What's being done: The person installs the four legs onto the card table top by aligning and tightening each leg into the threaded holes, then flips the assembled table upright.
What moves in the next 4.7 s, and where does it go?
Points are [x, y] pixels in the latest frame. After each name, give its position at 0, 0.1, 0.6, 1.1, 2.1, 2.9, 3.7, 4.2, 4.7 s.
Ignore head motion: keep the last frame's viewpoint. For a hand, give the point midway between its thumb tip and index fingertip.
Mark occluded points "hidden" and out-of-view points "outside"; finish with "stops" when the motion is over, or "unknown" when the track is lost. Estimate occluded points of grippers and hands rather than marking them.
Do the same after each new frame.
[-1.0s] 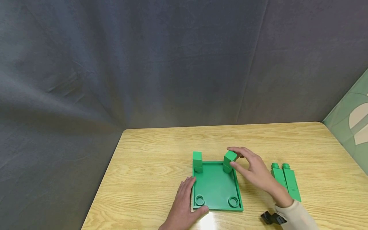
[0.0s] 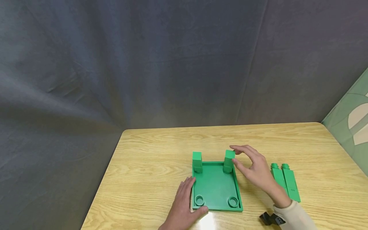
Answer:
right hand: [236, 154] [236, 154] [234, 156] [234, 157] [235, 154] [267, 166] [276, 175] [277, 186] [277, 187]

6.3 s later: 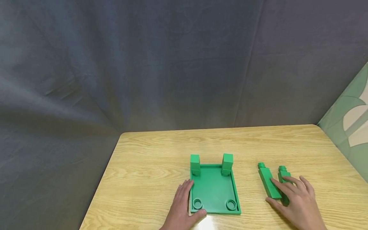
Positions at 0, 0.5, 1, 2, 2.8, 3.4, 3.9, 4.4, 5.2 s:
green square table leg: [269, 181] [269, 179] [266, 178] [271, 182] [231, 190] [204, 195] [200, 198] [198, 199] [197, 199]
right hand: [271, 190] [276, 188] [282, 183] [289, 178] [239, 182] [208, 189] [199, 194] [195, 195] [199, 198]

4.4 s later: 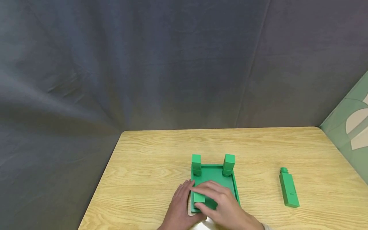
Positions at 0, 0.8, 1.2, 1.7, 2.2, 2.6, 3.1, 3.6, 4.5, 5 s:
right hand: [196, 195] [200, 198] [198, 195] [199, 196] [197, 194] [200, 193] [199, 198] [198, 194] [197, 198] [201, 190]

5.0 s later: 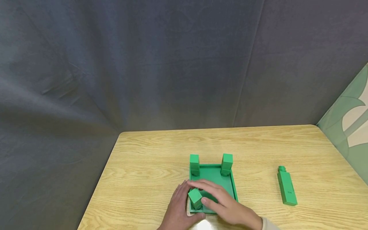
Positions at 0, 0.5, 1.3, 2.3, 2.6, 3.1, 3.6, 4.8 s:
right hand: [199, 190] [198, 195] [197, 196] [201, 193] [216, 192] [247, 189] [272, 187] [291, 186]

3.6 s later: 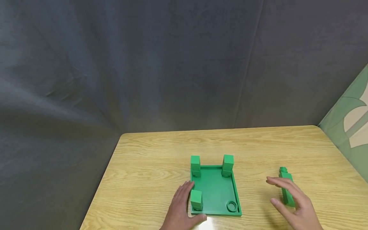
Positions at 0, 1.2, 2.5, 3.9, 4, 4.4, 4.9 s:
green square table leg: [287, 189] [287, 189] [289, 184] [280, 191] [277, 191] [256, 193] [242, 200]
right hand: [273, 188] [292, 187] [298, 187] [296, 185] [291, 185] [262, 186] [246, 193]

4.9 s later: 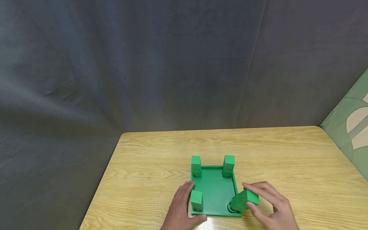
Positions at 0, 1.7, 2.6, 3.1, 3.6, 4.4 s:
green square table leg: [244, 201] [236, 202] stops
right hand: [247, 194] [242, 200] [240, 200] [242, 194] [243, 196] [239, 198]

